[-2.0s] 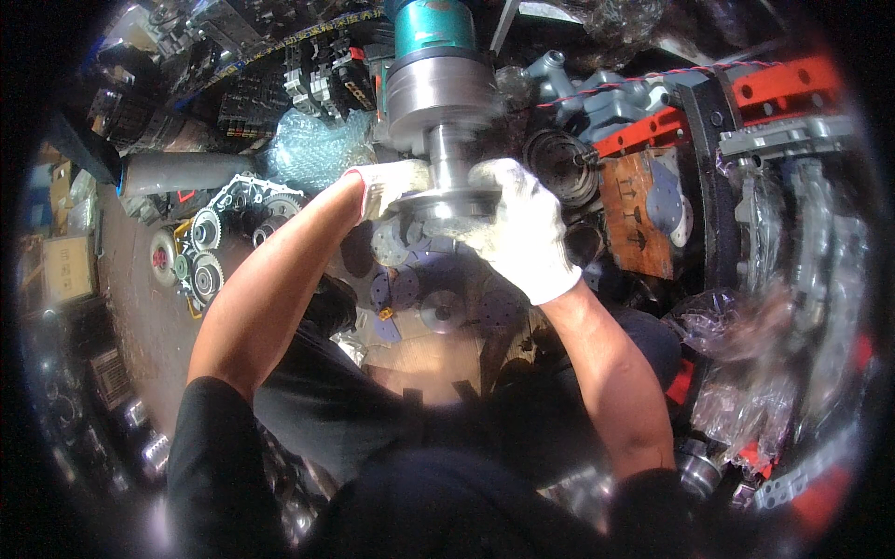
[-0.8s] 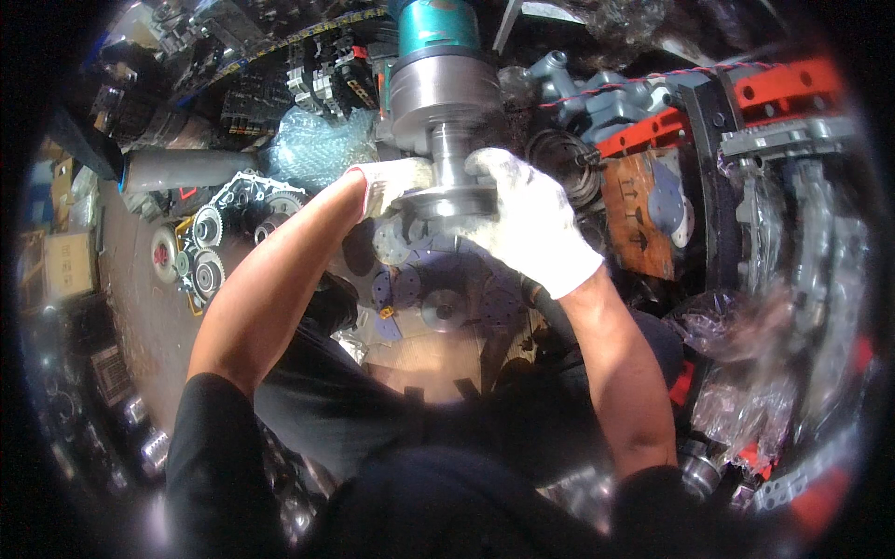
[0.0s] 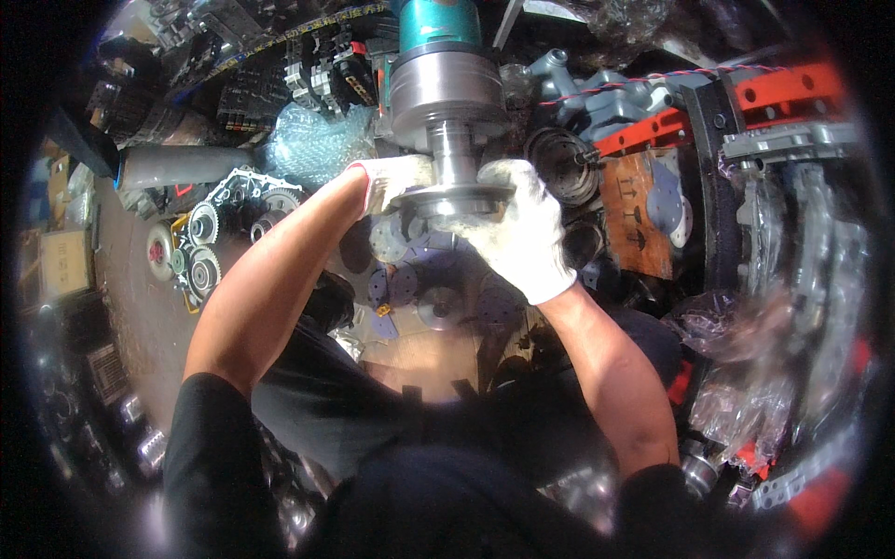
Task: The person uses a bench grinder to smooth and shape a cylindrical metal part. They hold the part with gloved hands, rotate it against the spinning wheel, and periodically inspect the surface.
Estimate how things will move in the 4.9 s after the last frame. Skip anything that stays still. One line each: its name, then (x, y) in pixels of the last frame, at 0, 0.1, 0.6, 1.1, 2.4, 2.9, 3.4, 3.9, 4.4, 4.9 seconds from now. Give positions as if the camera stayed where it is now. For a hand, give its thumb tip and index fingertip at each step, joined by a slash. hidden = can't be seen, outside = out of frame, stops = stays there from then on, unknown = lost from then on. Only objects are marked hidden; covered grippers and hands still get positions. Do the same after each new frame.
flanged steel pulley shaft: (452, 196) (452, 196) (452, 194) (453, 194) (452, 194) (451, 194) (452, 194) (449, 208) (453, 233) (456, 233)
left hand: (447, 186)/(456, 188) (447, 188)/(455, 190) (442, 198)/(451, 197) (435, 207)/(444, 203) (448, 195)/(453, 192) (459, 194)/(462, 188) (449, 190)/(453, 192) (432, 213)/(436, 211) (418, 234)/(422, 238) (411, 230)/(415, 228)
right hand: (444, 222)/(488, 173) (444, 220)/(487, 172) (445, 221)/(487, 173) (443, 223)/(487, 172) (444, 221)/(487, 170) (446, 220)/(486, 171) (443, 222)/(486, 175) (440, 233)/(486, 181) (447, 248)/(487, 193) (448, 252)/(489, 193)

